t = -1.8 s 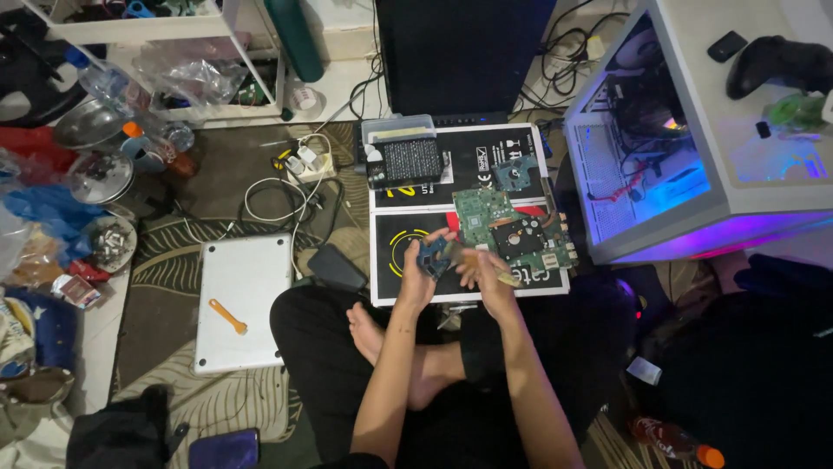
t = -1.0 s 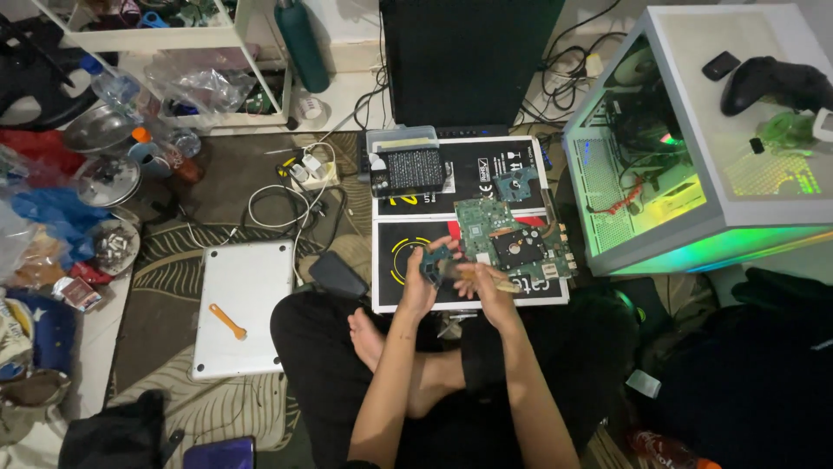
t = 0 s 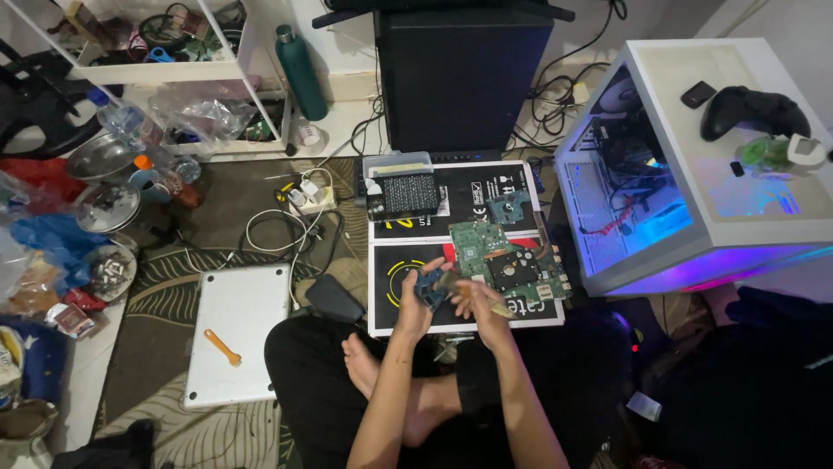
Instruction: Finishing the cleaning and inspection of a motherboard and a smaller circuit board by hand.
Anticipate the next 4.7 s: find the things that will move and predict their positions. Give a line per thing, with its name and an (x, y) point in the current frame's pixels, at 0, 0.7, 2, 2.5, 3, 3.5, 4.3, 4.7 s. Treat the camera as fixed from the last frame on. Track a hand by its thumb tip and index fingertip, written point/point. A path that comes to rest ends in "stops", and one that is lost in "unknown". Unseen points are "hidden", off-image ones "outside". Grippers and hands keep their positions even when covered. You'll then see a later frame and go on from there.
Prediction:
wooden-handled brush: (478, 294) (477, 294) (467, 327) (463, 333) (456, 323) (459, 314) (467, 308) (461, 311)
right hand: (475, 285)/(457, 285) (474, 284)/(455, 285) (454, 314)/(440, 309) (453, 315)/(440, 306) (444, 310)/(436, 299) (443, 291)/(431, 281) (454, 292)/(440, 284) (449, 296)/(436, 290)

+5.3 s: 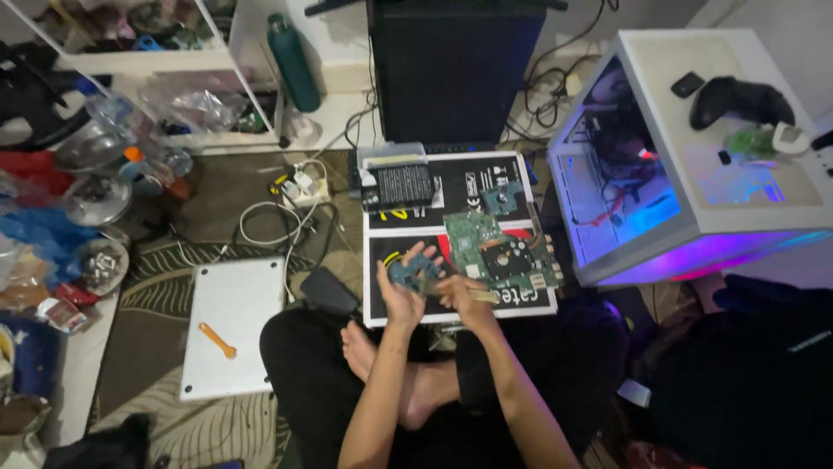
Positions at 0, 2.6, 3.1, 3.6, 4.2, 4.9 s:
small blue circuit board: (414, 274) (439, 279) (438, 285) stops
right hand: (457, 278)/(440, 283) (446, 273)/(457, 259) (445, 277)/(456, 263) stops

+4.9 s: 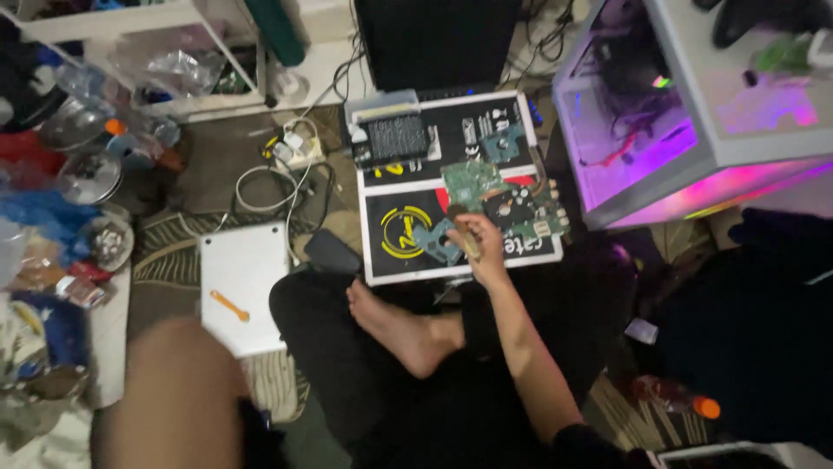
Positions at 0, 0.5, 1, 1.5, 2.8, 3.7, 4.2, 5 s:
small blue circuit board: (439, 241) (441, 241) (427, 218) (426, 213) (430, 218) (424, 216) stops
left hand: (342, 368)/(334, 347) (427, 241)/(418, 231) (429, 227)/(432, 212) (424, 223)/(433, 213) (431, 225)/(439, 215) (424, 223)/(432, 216) stops
right hand: (444, 236)/(456, 220) (451, 230)/(463, 220) (464, 227)/(455, 228) (450, 228)/(443, 229) (460, 229)/(451, 225) (463, 227)/(453, 223) (458, 230)/(450, 226) (452, 233)/(443, 230)

